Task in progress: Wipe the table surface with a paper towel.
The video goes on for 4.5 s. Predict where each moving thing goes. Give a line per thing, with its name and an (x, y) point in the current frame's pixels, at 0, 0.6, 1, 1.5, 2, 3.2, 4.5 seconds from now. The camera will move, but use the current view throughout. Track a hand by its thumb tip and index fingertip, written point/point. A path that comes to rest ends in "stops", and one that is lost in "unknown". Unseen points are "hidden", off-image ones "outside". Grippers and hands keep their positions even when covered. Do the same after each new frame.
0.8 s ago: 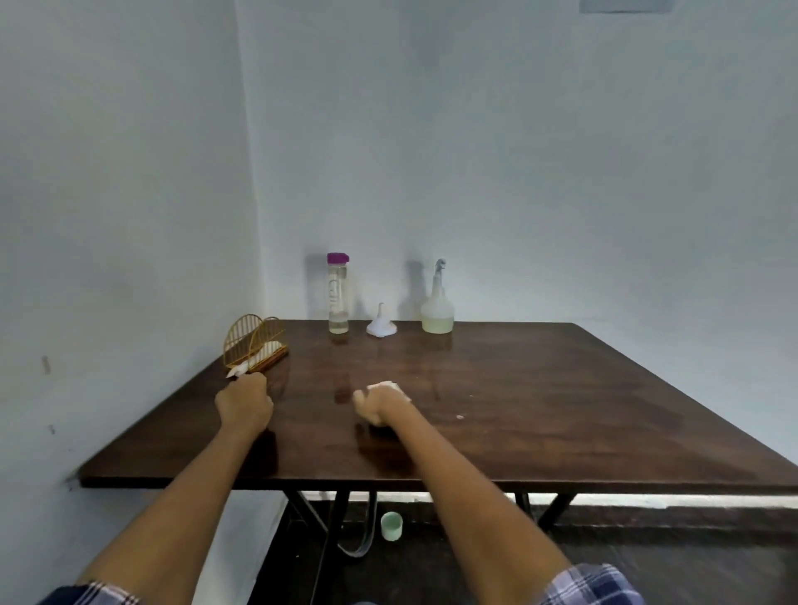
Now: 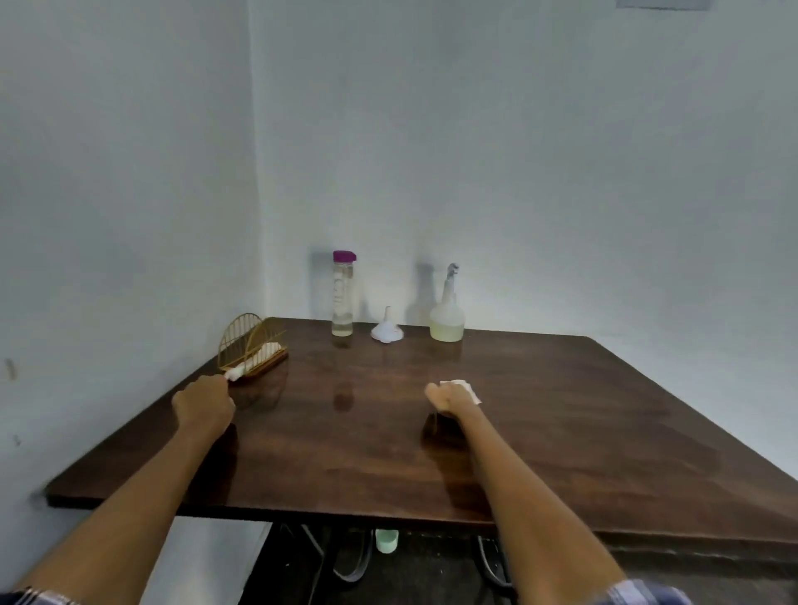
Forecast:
white paper towel: (461, 390) (350, 385) (561, 407) (259, 437) (617, 439) (591, 457) (570, 383)
left hand: (224, 394)/(216, 394) (224, 390)/(217, 392) (243, 394)/(235, 397) (202, 404)/(195, 404) (228, 413)/(222, 413) (222, 409)/(215, 413) (302, 362)/(298, 362)
right hand: (433, 387)/(443, 396) (335, 396)/(337, 400) (547, 409)/(547, 412) (246, 460)/(261, 461) (601, 446)/(597, 438) (555, 456)/(565, 465) (542, 383)/(548, 387)

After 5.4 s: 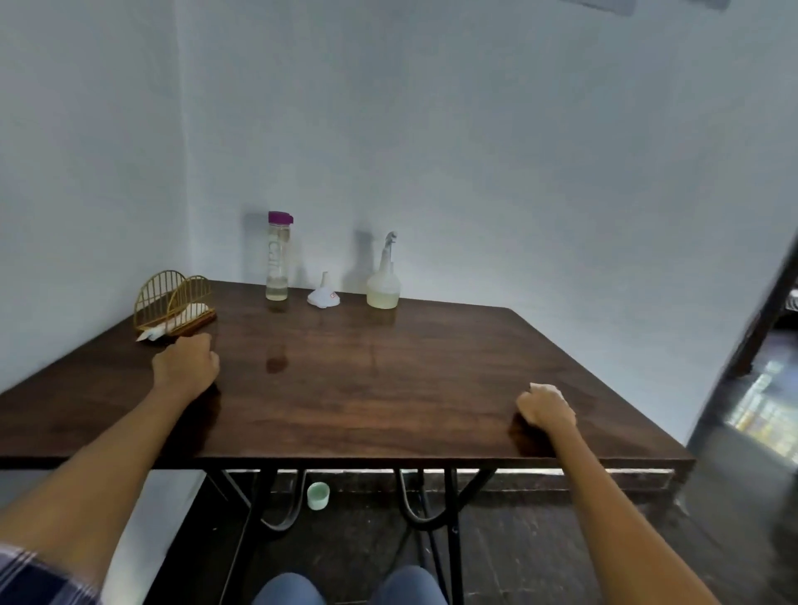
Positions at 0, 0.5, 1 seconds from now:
white paper towel: (546, 390) (241, 410) (431, 432)
left hand: (209, 348)/(204, 347) (166, 354)/(162, 345) (306, 362)/(302, 352)
right hand: (527, 398)/(529, 392) (203, 432)/(225, 425) (400, 447)/(405, 426)

